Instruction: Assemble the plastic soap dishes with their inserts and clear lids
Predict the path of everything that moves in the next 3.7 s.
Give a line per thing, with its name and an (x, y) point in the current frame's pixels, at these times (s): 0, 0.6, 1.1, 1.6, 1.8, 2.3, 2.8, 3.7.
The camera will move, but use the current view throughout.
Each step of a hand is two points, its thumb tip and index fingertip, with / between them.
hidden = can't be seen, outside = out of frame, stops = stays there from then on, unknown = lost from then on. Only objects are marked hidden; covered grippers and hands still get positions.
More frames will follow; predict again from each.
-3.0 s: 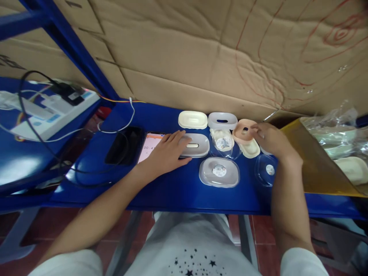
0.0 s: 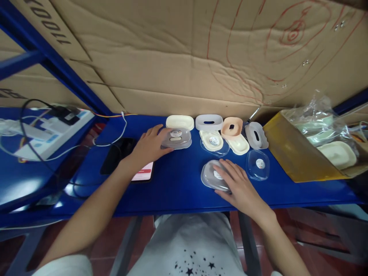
gray soap dish base with insert: (176, 140) (182, 146) (144, 120) (148, 121) stops
clear lid with sticker: (176, 136) (181, 143) (144, 117) (148, 118) stops
gray soap dish with clear lid: (217, 176) (207, 173) (199, 169) (170, 140) (168, 139) (172, 139) stops
clear lid with sticker: (214, 143) (214, 143) (214, 143) (214, 143) (215, 143) (221, 157) (227, 162) (229, 161)
cream soap dish base: (180, 122) (180, 122) (180, 122) (180, 122) (180, 122) (180, 122) (182, 123) (201, 156)
left hand: (171, 148)/(172, 131) (173, 155)/(179, 135) (146, 131)/(136, 112) unknown
right hand: (218, 188)/(213, 167) (210, 185)/(202, 165) (201, 180)/(197, 159) (170, 150)/(172, 133) (182, 135)/(183, 125) (222, 168)/(219, 156) (227, 175)/(227, 161) (233, 164)/(229, 152)

